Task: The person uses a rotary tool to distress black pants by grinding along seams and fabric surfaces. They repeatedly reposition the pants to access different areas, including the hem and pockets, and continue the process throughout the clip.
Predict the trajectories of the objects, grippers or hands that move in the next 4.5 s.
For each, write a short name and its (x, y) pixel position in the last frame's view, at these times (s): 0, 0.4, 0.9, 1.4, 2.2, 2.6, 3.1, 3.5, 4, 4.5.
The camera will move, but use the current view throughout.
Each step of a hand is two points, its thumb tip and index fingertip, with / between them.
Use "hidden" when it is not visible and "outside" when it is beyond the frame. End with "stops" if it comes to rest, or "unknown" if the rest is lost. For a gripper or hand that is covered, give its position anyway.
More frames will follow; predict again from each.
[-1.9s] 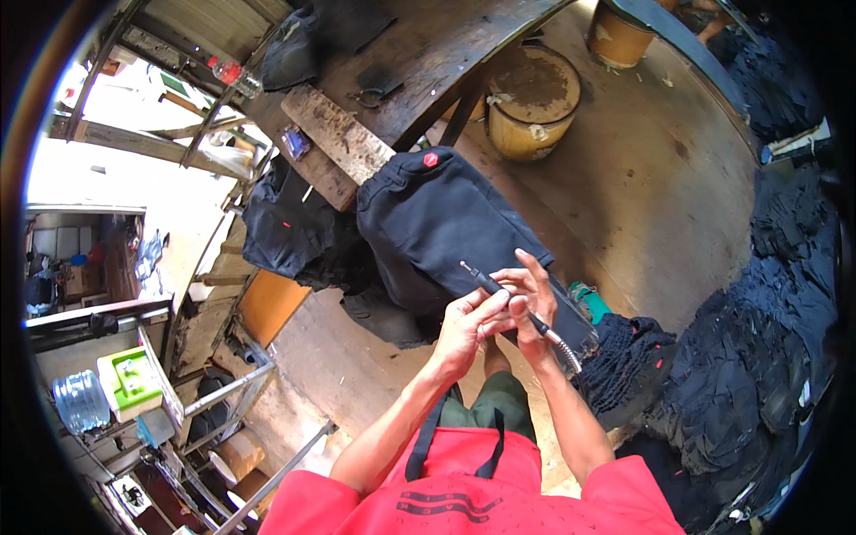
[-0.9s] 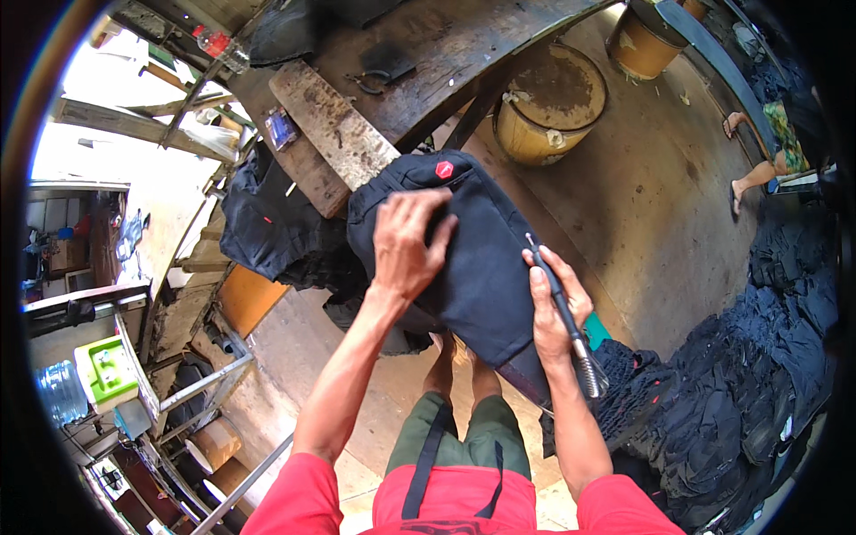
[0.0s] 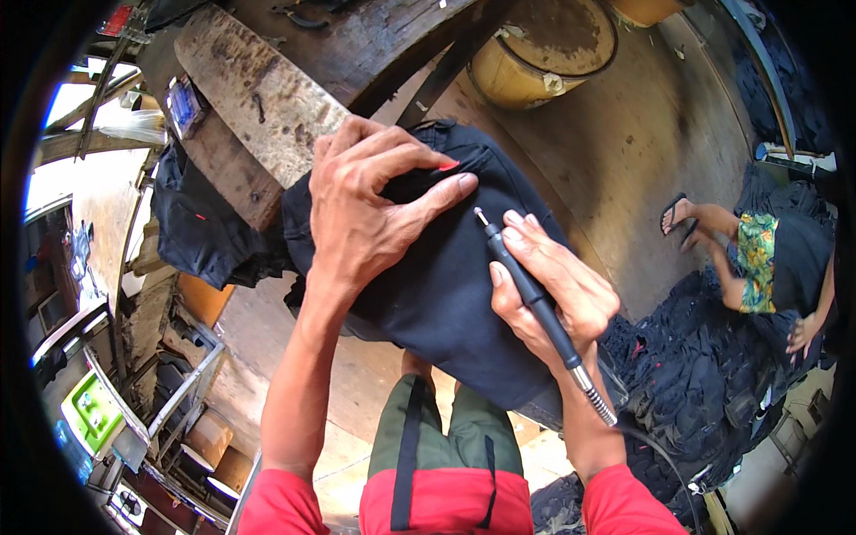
black rotary tool with flexible shaft: (532, 294) (529, 291) (535, 299) (543, 307) (538, 280) (539, 268) (547, 283) (554, 294) (548, 304) (556, 298)
left hand: (467, 183)/(441, 163) (464, 179)/(436, 163) (463, 180)/(436, 164) (462, 178)/(436, 164) (466, 185)/(439, 170) (450, 182)/(433, 164) (458, 180)/(434, 163) (457, 179)/(431, 160) (445, 175)/(431, 156) (445, 176)/(431, 157)
right hand: (505, 261)/(514, 231) (501, 257)/(507, 228) (512, 267)/(514, 240) (524, 281)/(523, 248) (512, 250)/(519, 215) (516, 244)/(523, 207) (527, 255)/(533, 220) (533, 265)/(537, 234) (530, 277)/(530, 247) (538, 272)/(542, 242)

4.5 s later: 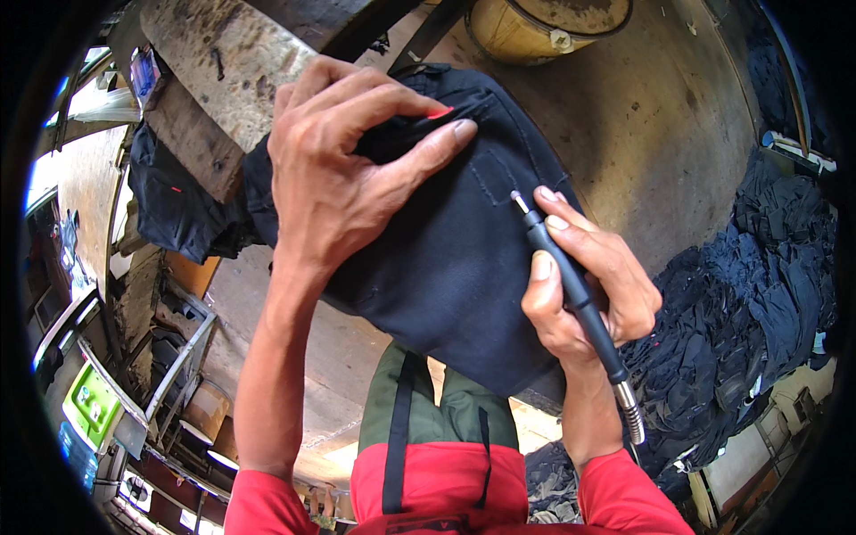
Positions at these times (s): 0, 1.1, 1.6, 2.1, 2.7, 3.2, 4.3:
black rotary tool with flexible shaft: (571, 285) (553, 303) (548, 279) (551, 275) (558, 277) (567, 293) (573, 299)
left hand: (440, 131)/(423, 109) (450, 132)/(426, 109) (455, 133)/(427, 111) (460, 133)/(428, 109) (459, 133)/(427, 109) (450, 130)/(423, 108) (450, 130)/(422, 106)
right hand: (550, 251)/(557, 216) (531, 269)/(534, 242) (526, 252)/(530, 212) (528, 241)/(531, 205) (527, 242)/(538, 211) (545, 260)/(550, 227) (552, 263)/(559, 232)

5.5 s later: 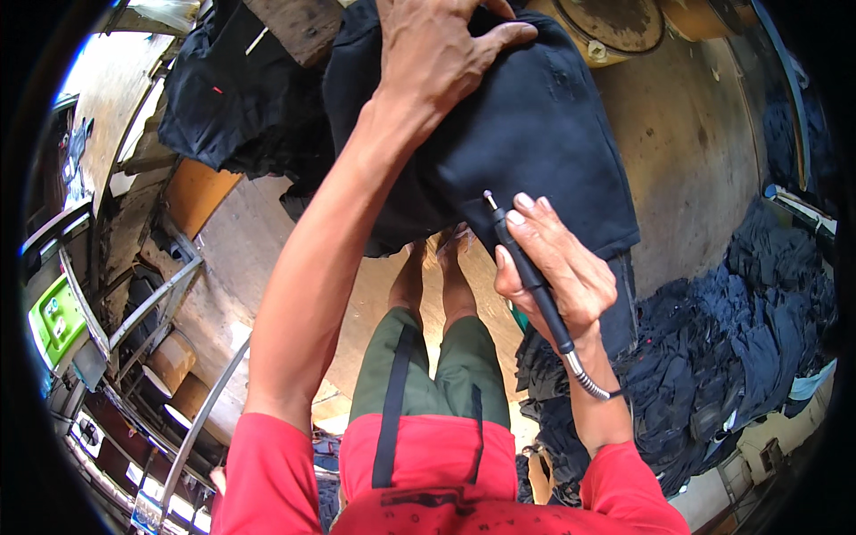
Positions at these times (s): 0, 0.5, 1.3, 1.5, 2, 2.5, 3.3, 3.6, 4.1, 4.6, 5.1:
black rotary tool with flexible shaft: (528, 272) (534, 286) (543, 285) (545, 290) (552, 307) (582, 303) (639, 245) (657, 254) (654, 244) (567, 350) (559, 352)
black short pants with red tag: (488, 134) (490, 136) (489, 142) (491, 145) (493, 145) (494, 143) (487, 134) (484, 135) (484, 146) (483, 157) (488, 164)
left hand: (528, 37)/(498, 19) (525, 28)/(495, 11) (523, 30)/(491, 15) (524, 28)/(494, 13) (522, 29)/(490, 14) (519, 25)/(490, 10) (468, 241)/(435, 213) (512, 280)/(496, 238) (510, 287)/(487, 268) (510, 291)/(501, 276) (512, 290)/(501, 271)
right hand: (512, 242)/(517, 218) (517, 255)/(522, 228) (525, 251)/(530, 227) (528, 258)/(533, 234) (533, 277)/(540, 254) (562, 284)/(582, 252) (609, 199)/(625, 192) (616, 212)/(637, 207) (623, 207)/(624, 203) (546, 330)/(560, 309) (544, 329)/(551, 312)

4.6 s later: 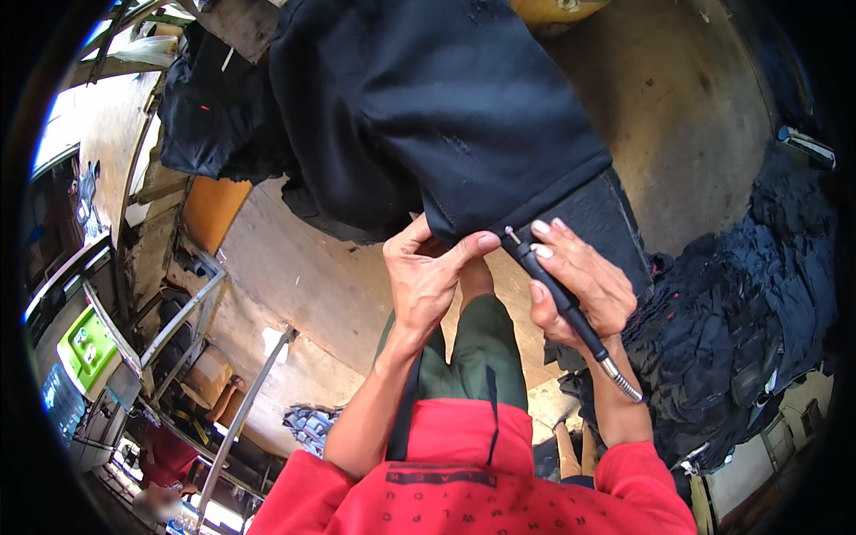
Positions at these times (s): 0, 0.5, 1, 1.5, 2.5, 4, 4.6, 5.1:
black rotary tool with flexible shaft: (558, 293) (550, 297) (557, 292) (566, 287) (551, 296) (580, 278) (582, 276) (593, 270)
right hand: (532, 272)/(539, 244) (531, 273)/(532, 250) (538, 268)/(542, 243) (557, 265)/(558, 234) (536, 272)/(534, 249) (569, 258)/(571, 228) (575, 256)/(575, 225) (578, 246)/(589, 216)

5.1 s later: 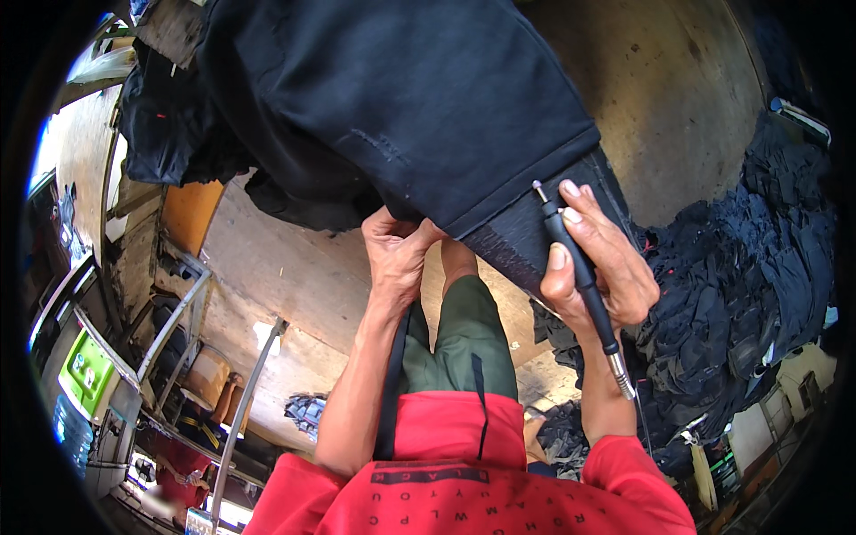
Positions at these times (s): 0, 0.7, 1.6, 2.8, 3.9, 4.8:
black rotary tool with flexible shaft: (578, 267) (596, 256) (601, 252) (564, 279) (538, 316) (568, 280)
right hand: (559, 238)/(571, 204) (584, 225)/(593, 193) (587, 222)/(599, 187) (544, 252)/(550, 221) (519, 292)/(510, 268) (550, 257)/(553, 223)

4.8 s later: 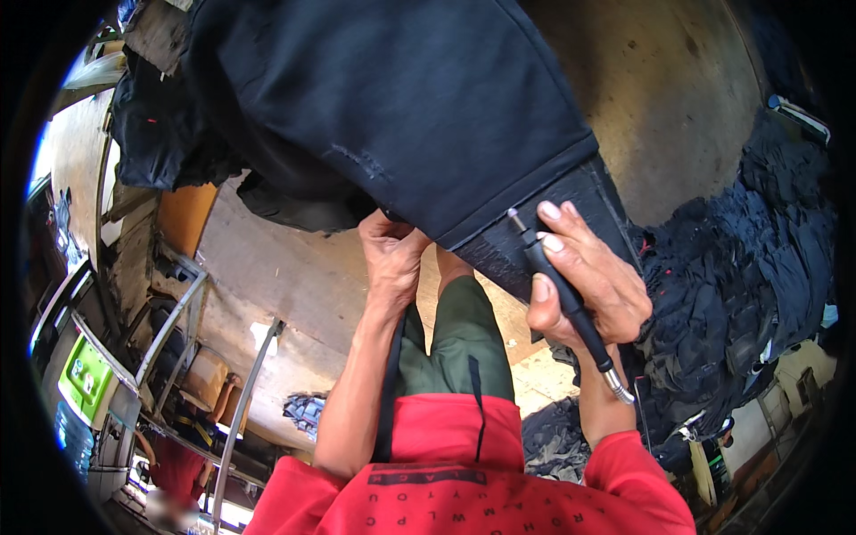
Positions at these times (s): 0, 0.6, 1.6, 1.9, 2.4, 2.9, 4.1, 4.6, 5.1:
black rotary tool with flexible shaft: (563, 290) (573, 280) (597, 262) (597, 263) (569, 284) (670, 260) (635, 209) (744, 289) (541, 247)
black short pants with red tag: (391, 102) (392, 102) (390, 106) (389, 106) (391, 105) (364, 68) (437, 111) (651, 256) (423, 116)
left hand: (439, 221)/(428, 205) (436, 227)/(423, 203) (437, 221)/(427, 203) (437, 220)/(428, 203) (438, 220)/(428, 203) (309, 197)/(251, 162) (351, 30)/outside (574, 236)/(547, 209) outside
right hand: (545, 266)/(548, 232) (561, 256)/(565, 219) (582, 234)/(598, 201) (580, 236)/(596, 202) (549, 256)/(557, 226) (676, 213)/(656, 193) (604, 191)/(620, 181) (734, 255)/(745, 254) (491, 232)/(522, 196)

